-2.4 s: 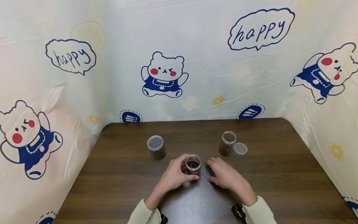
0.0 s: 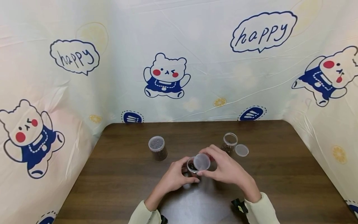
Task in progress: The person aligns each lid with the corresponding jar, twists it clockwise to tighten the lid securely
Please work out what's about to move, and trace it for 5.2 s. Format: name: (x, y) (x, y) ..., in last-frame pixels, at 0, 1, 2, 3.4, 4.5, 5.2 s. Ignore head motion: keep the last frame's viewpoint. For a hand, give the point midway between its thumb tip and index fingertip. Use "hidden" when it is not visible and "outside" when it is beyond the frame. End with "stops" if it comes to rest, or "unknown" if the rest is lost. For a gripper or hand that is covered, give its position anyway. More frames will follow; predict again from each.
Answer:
round translucent plastic lid: (201, 162) (195, 163) stops
right hand: (193, 166) (186, 167) (186, 168) (187, 163) (187, 164) (185, 165)

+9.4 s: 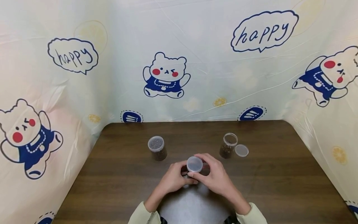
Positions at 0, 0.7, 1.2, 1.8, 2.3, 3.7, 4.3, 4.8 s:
clear jar of dark beans: (194, 172) (193, 160) (192, 152) (195, 147) stops
round translucent plastic lid: (195, 164) (194, 151) (193, 143) (195, 139) stops
left hand: (193, 174) (192, 163) (191, 153) (193, 149) (193, 148) (191, 145) (197, 139) (213, 139)
right hand: (185, 165) (187, 153) (186, 144) (190, 139) (190, 139) (191, 140) (201, 138) (222, 135)

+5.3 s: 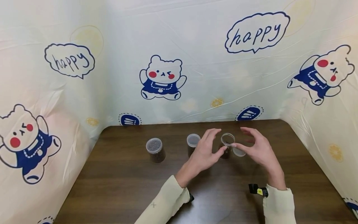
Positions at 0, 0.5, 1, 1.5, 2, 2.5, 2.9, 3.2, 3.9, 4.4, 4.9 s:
clear jar of brown beans: (226, 146) (226, 146) (226, 145) (226, 144) (227, 144) (225, 148) (218, 155) (208, 160) (200, 170) (196, 169) (195, 168)
round translucent plastic lid: (239, 151) (239, 151) (239, 150) (240, 150) (240, 149) (240, 148) (234, 149) (228, 154) (214, 170) (211, 172) (211, 172)
left hand: (218, 139) (222, 142) (223, 144) (225, 144) (225, 145) (225, 148) (218, 155) (210, 160) (200, 168) (197, 168) (196, 168)
right hand: (233, 136) (235, 143) (233, 149) (233, 149) (234, 150) (233, 148) (227, 148) (221, 154) (207, 171) (205, 174) (204, 175)

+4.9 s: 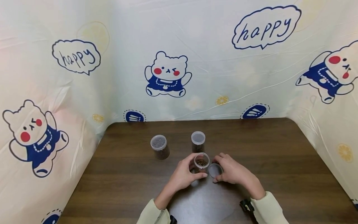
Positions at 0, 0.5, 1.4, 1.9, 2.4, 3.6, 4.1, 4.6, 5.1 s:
round translucent plastic lid: (215, 170) (216, 169) (219, 162) (211, 154) (202, 158) stops
right hand: (209, 173) (211, 171) (210, 163) (200, 154) (194, 160) (193, 164) (196, 160) stops

